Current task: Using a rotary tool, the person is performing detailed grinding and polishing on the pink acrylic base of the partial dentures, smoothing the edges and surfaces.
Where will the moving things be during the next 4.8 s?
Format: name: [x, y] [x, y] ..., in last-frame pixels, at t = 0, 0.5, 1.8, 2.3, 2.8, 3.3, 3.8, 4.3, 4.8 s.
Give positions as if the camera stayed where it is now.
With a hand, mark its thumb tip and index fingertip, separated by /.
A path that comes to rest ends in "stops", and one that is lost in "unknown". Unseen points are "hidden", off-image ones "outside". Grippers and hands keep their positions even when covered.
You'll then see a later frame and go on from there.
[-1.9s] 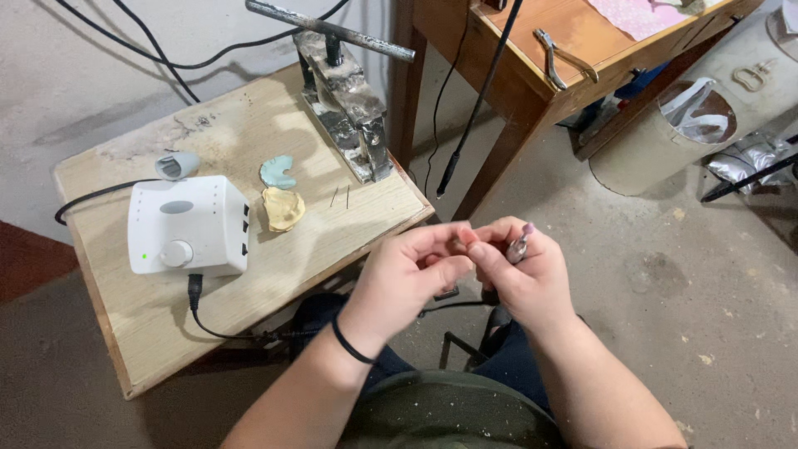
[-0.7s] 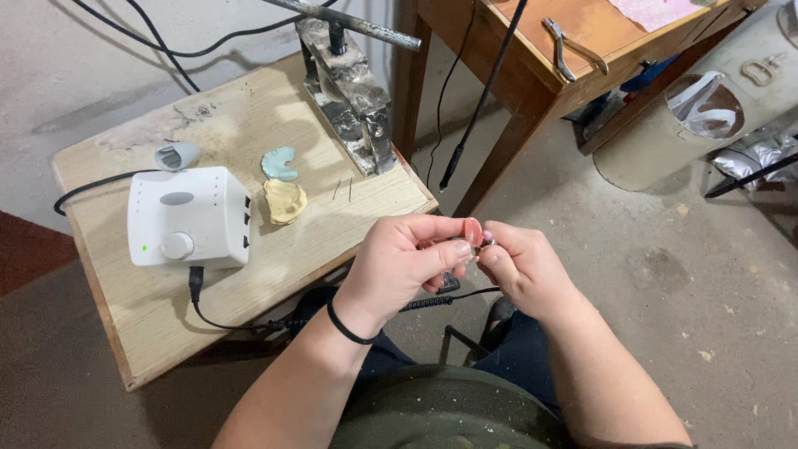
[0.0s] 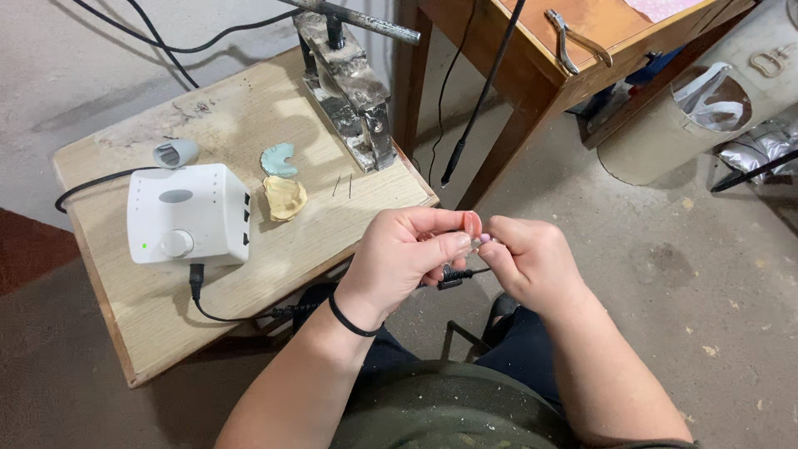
pink partial denture with metal frame: [473, 234] [472, 236] [478, 234] [475, 232] [478, 241] [478, 246] [478, 247] [480, 255] [486, 261]
rotary handpiece with pink grinding bit: [494, 249] [494, 245] [496, 246] [494, 245] [502, 247] [501, 253] [500, 255] [520, 252] [517, 252]
left hand: [470, 238]/[475, 213] [470, 242]/[475, 220] [475, 238]/[480, 217] [473, 234]/[478, 214] [475, 249]/[482, 223] [473, 254]/[481, 225] [476, 252]/[485, 224] [470, 267]/[476, 254] [474, 269]/[481, 271]
right hand: [481, 241]/[492, 251] [480, 242]/[491, 253] [485, 236]/[485, 270] [485, 229]/[491, 267] [479, 254]/[495, 267] [479, 262]/[490, 273] [475, 255]/[492, 271] [501, 246]/[504, 264] [487, 276]/[497, 257]

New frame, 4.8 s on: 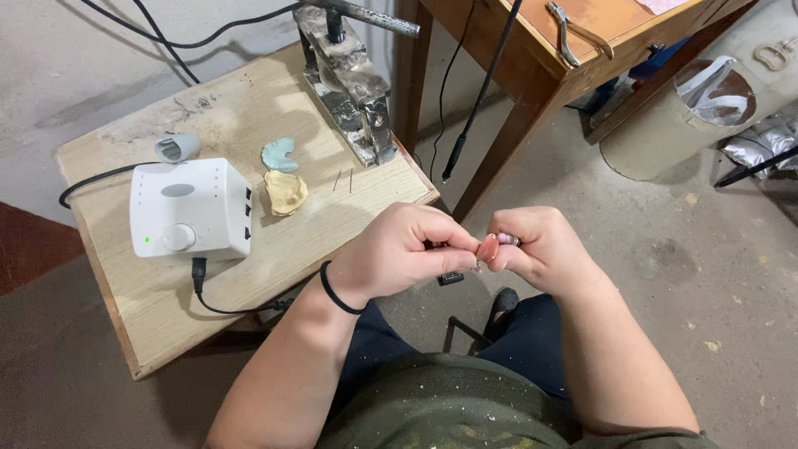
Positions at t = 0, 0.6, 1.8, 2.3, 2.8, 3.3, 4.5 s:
pink partial denture with metal frame: [486, 252] [493, 252] [476, 239] [477, 238] [477, 236] [475, 234] [469, 237]
rotary handpiece with pink grinding bit: [517, 243] [529, 242] [504, 231] stops
left hand: [475, 259]/[482, 261] [485, 293]/[489, 206] [488, 260]/[478, 199] [489, 259]/[478, 200] [486, 256]/[475, 198] [485, 252]/[472, 196] [477, 250]/[466, 199]
right hand: [487, 266]/[498, 249] [498, 244]/[483, 239] [474, 236]/[500, 235] [471, 239]/[495, 239] [470, 239]/[487, 241] [470, 231]/[476, 234] [471, 233]/[487, 232]

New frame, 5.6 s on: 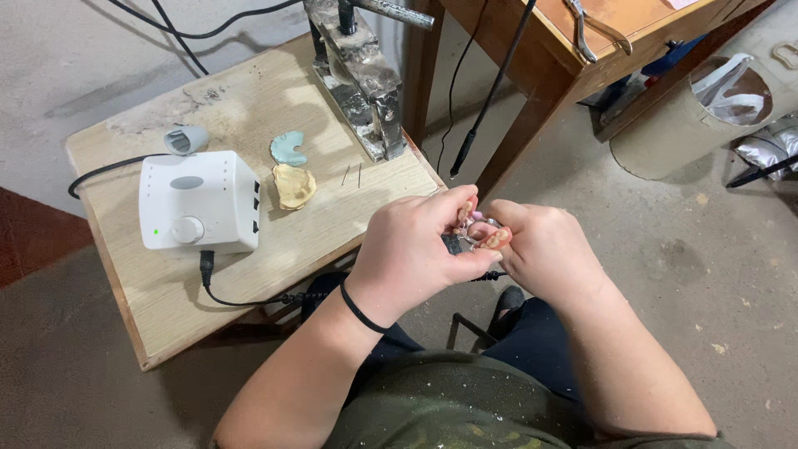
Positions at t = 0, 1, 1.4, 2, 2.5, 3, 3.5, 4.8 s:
left hand: [490, 246]/[474, 194] [485, 240]/[474, 187] [487, 239]/[474, 185] [485, 241]/[475, 186] [480, 235]/[475, 183] [482, 236]/[477, 184] [478, 238]/[477, 185] [473, 242]/[510, 194]
right hand: [489, 230]/[494, 229] [491, 236]/[506, 231] [494, 234]/[509, 232] [500, 230]/[508, 233] [499, 234]/[506, 234] [502, 233]/[509, 236] [502, 238]/[509, 239] [476, 256]/[489, 251]

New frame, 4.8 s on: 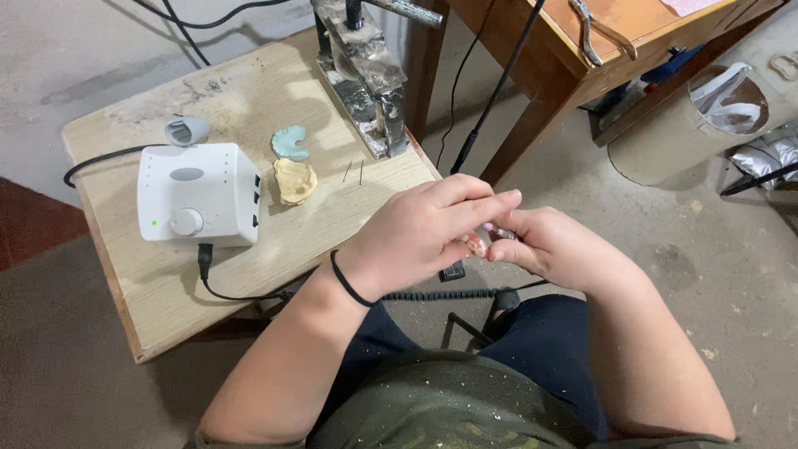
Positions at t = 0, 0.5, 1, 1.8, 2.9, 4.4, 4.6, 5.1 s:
pink partial denture with metal frame: [478, 241] [482, 239] [477, 223] [501, 221] [484, 220] [497, 246] [491, 237] [494, 235]
rotary handpiece with pink grinding bit: [512, 236] [510, 242] [525, 235] [558, 244] [548, 243] [536, 234] [523, 236] [522, 231]
left hand: [477, 240]/[517, 193] [474, 249]/[523, 210] [479, 234]/[507, 184] [498, 242]/[497, 171] [459, 256]/[461, 241] [515, 278]/[508, 207] [513, 272]/[497, 201] [514, 268]/[497, 199]
right hand: [479, 254]/[491, 250] [486, 261]/[511, 262] [496, 248]/[498, 246] [522, 229]/[513, 228] [514, 226]/[507, 240] [507, 227]/[518, 224] [496, 234]/[521, 236] [505, 236]/[528, 239]

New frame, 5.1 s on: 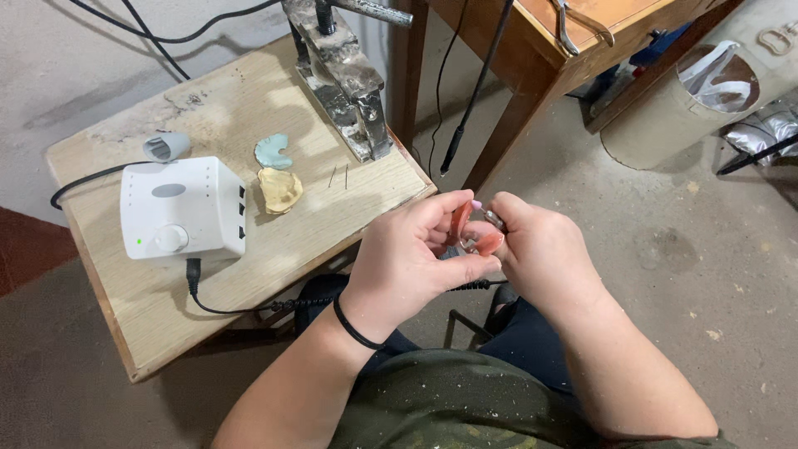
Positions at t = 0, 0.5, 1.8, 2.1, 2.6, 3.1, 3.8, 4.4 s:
left hand: [493, 268]/[473, 199] [491, 266]/[476, 201] [488, 258]/[473, 206] [495, 259]/[476, 202] [494, 258]/[465, 228] [496, 258]/[464, 228] [492, 253]/[468, 220] [490, 254]/[449, 233]

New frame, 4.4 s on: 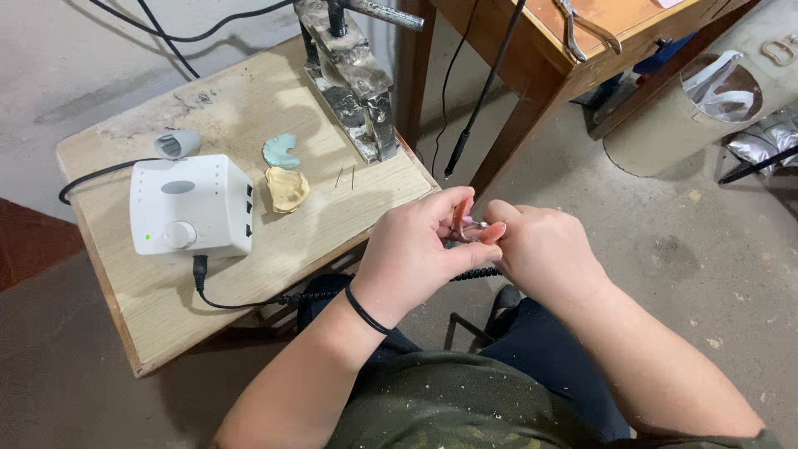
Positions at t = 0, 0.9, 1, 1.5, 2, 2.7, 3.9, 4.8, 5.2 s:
rotary handpiece with pink grinding bit: [501, 229] [505, 223] [505, 224] [505, 226] [511, 228] [504, 218] [505, 216] [502, 227] [511, 212]
left hand: [499, 253]/[459, 232] [495, 255]/[473, 193] [496, 254]/[473, 193] [498, 249]/[474, 187] [499, 241]/[475, 184] [492, 237]/[472, 183] [496, 241]/[474, 182] [496, 241]/[473, 184] [488, 240]/[468, 176]
right hand: [494, 239]/[508, 236] [485, 231]/[500, 223] [485, 230]/[499, 224] [483, 231]/[496, 224] [471, 237]/[503, 226] [498, 226]/[506, 217] [485, 222]/[509, 215] [477, 233]/[500, 221] [480, 211]/[501, 205]

